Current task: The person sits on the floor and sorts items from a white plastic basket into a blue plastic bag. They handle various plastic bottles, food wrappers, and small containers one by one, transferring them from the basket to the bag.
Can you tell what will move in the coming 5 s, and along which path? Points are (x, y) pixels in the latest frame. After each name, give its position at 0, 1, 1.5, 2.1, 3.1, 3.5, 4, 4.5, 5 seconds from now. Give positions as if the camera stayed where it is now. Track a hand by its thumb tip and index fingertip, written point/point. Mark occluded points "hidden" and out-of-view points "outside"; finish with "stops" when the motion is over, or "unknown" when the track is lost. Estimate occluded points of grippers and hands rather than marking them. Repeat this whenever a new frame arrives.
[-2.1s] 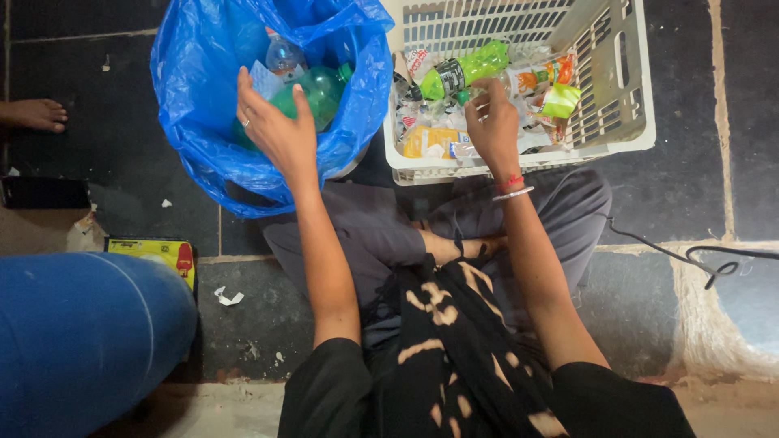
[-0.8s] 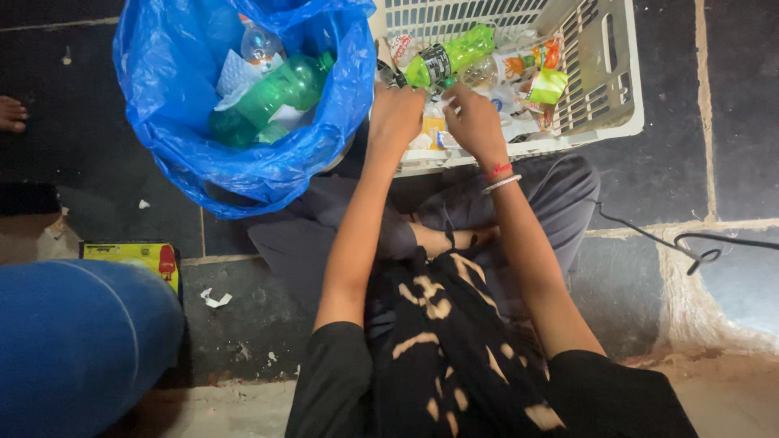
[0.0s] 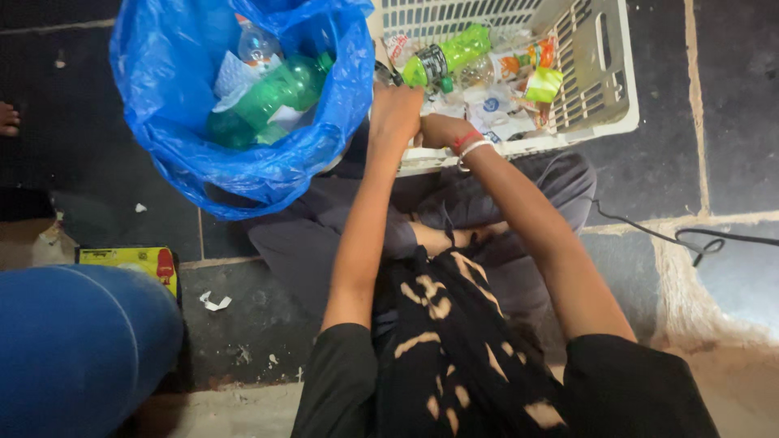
white paper scrap: hidden (436, 52) (467, 49) (491, 9) hidden hidden hidden hidden hidden
small crumpled white scrap: hidden hidden hidden hidden hidden hidden (422, 76) (396, 34) (261, 31)
left hand: (411, 112)/(414, 105) (420, 78)/(416, 42) (414, 88)/(417, 91) (417, 89)/(418, 97) (404, 80)/(401, 82) (421, 79)/(422, 71) (427, 84)/(415, 43) (376, 69)/(383, 47) (289, 59)/(231, 24)
right hand: (420, 141)/(419, 139) (438, 68)/(443, 49) (465, 54)/(471, 50) (462, 44)/(488, 7) (362, 82)/(361, 49) (445, 73)/(436, 51) (433, 78)/(428, 70) (427, 80)/(430, 65) (427, 79)/(431, 64)

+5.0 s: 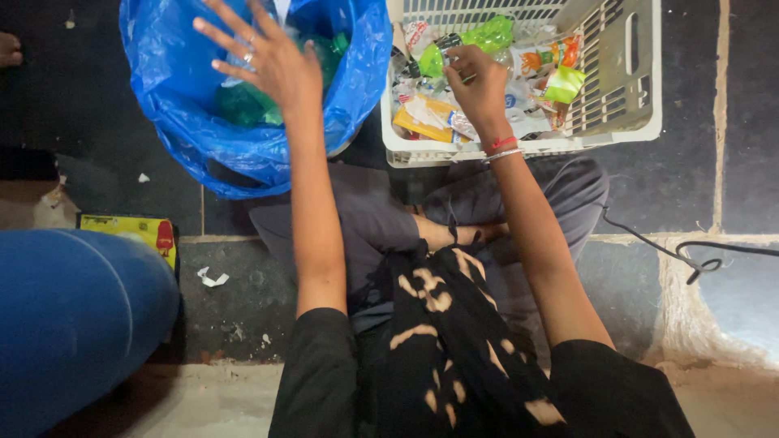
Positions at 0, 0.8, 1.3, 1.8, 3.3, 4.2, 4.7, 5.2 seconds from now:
small blue and white wrapper: hidden hidden hidden hidden (470, 29) outside (352, 37) (310, 77)
left hand: (307, 40)/outside (369, 4)/outside (440, 62)/(442, 53) (419, 85)/(423, 79) (464, 49)/(462, 9) (396, 11)/outside outside outside
right hand: (446, 70)/(451, 55) (467, 59)/(476, 50) (466, 77)/(466, 68) (454, 94)/(452, 81) (478, 26)/(492, 11) (459, 38)/(461, 33) stops

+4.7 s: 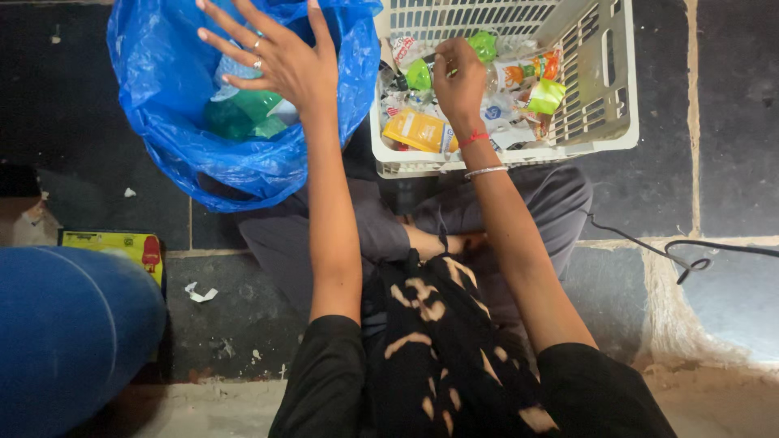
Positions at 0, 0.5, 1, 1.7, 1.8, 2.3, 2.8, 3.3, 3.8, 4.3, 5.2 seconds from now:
small blue and white wrapper: (346, 58) (308, 101) stops
left hand: (308, 0)/outside (366, 18)/outside (434, 71)/(434, 49) (417, 104)/(416, 101) (416, 104)/(414, 102) (429, 75)/(418, 57) (426, 97)/(422, 93) (422, 100)/(419, 98) (433, 80)/(429, 58) (441, 69)/(443, 34) (431, 69)/(434, 58)
right hand: (440, 56)/(441, 51) (441, 56)/(442, 51) (430, 72)/(434, 65) (411, 153)/(397, 138) (414, 147)/(400, 130) (401, 120)/(398, 96) (429, 138)/(431, 116) (436, 149)/(438, 124) (438, 82)/(442, 77) (449, 74)/(453, 70) (451, 72)/(456, 62)

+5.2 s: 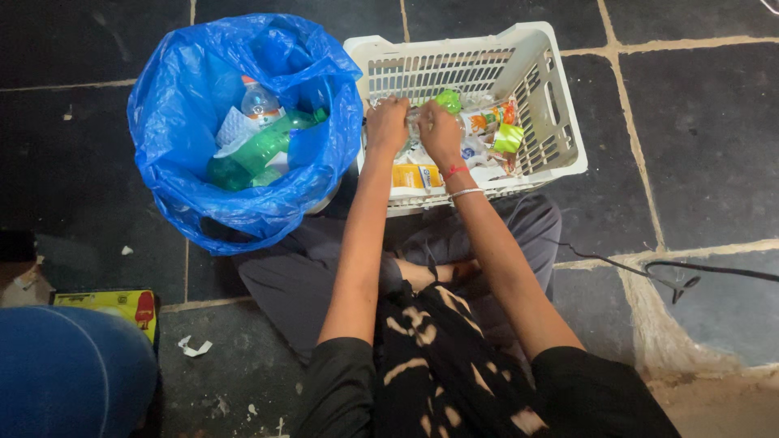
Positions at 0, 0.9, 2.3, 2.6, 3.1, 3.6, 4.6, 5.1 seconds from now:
lime green and white carton piece: (508, 139) (508, 139) (508, 139) (508, 139) (508, 139) (508, 139) (500, 125) (497, 120)
clear plastic wrapper: (414, 120) (420, 97) (302, 73) hidden hidden hidden hidden hidden
left hand: (403, 120)/(405, 110) (408, 108)/(405, 81) (320, 102)/(290, 89) (318, 94)/(277, 102) (419, 109)/(423, 85) (393, 161)/(389, 158) stops
right hand: (420, 120)/(423, 112) (432, 100)/(435, 95) (441, 104)/(440, 96) (439, 107)/(436, 101) (434, 113)/(433, 106) (434, 119)/(431, 110) (492, 145)/(488, 138) (506, 115)/(499, 109)

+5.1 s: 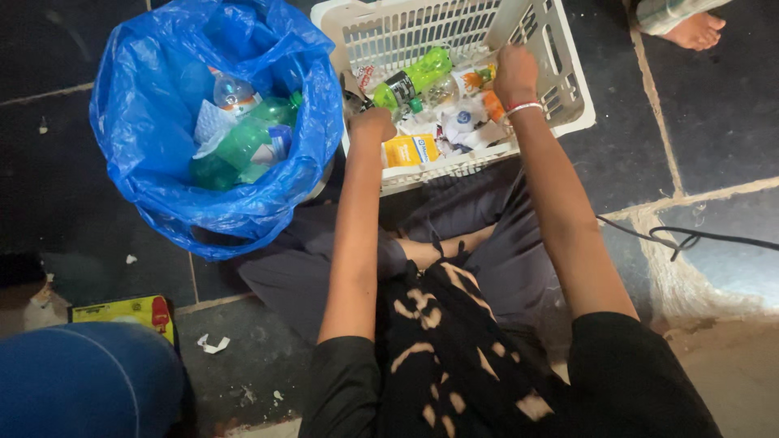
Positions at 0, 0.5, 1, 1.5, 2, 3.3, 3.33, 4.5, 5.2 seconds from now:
lime green and white carton piece: (493, 71) (422, 62) (413, 74) (411, 73) (410, 77) (422, 87) (422, 87) (377, 56) (206, 181)
left hand: (384, 129)/(383, 127) (400, 84)/(392, 66) (400, 79)/(386, 75) (404, 80)/(387, 65) (405, 89)/(388, 76) (393, 78)/(387, 74) (393, 78)/(387, 74) (353, 75)/(357, 48) (302, 71)/(238, 93)
right hand: (502, 64)/(494, 57) (438, 83)/(443, 49) (429, 87)/(429, 56) (427, 89)/(429, 56) (428, 89)/(429, 58) (425, 88)/(439, 54) (426, 88)/(439, 53) (435, 84)/(440, 56) (434, 84)/(440, 57)

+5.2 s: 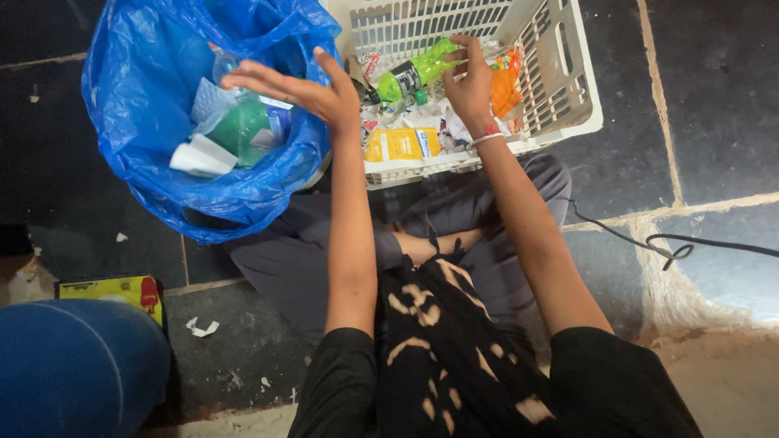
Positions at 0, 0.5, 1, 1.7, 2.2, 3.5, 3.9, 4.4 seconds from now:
clear white wrapper with round blue logo: hidden hidden (467, 112) (465, 111) (428, 72) (422, 91) (419, 76) (408, 76)
left hand: (312, 49)/(244, 68) (370, 47)/(361, 11) (393, 84)/(391, 56) (398, 90)/(395, 77) (431, 86)/(419, 53) (413, 90)/(407, 81) (407, 76)/(402, 71) (401, 59)/(395, 53)
right hand: (446, 71)/(454, 42) (447, 71)/(453, 43) (466, 72)/(461, 58) (482, 109)/(465, 99) (441, 80)/(444, 62) (440, 88)/(446, 85) (442, 87)/(447, 83) (451, 77)/(450, 69)

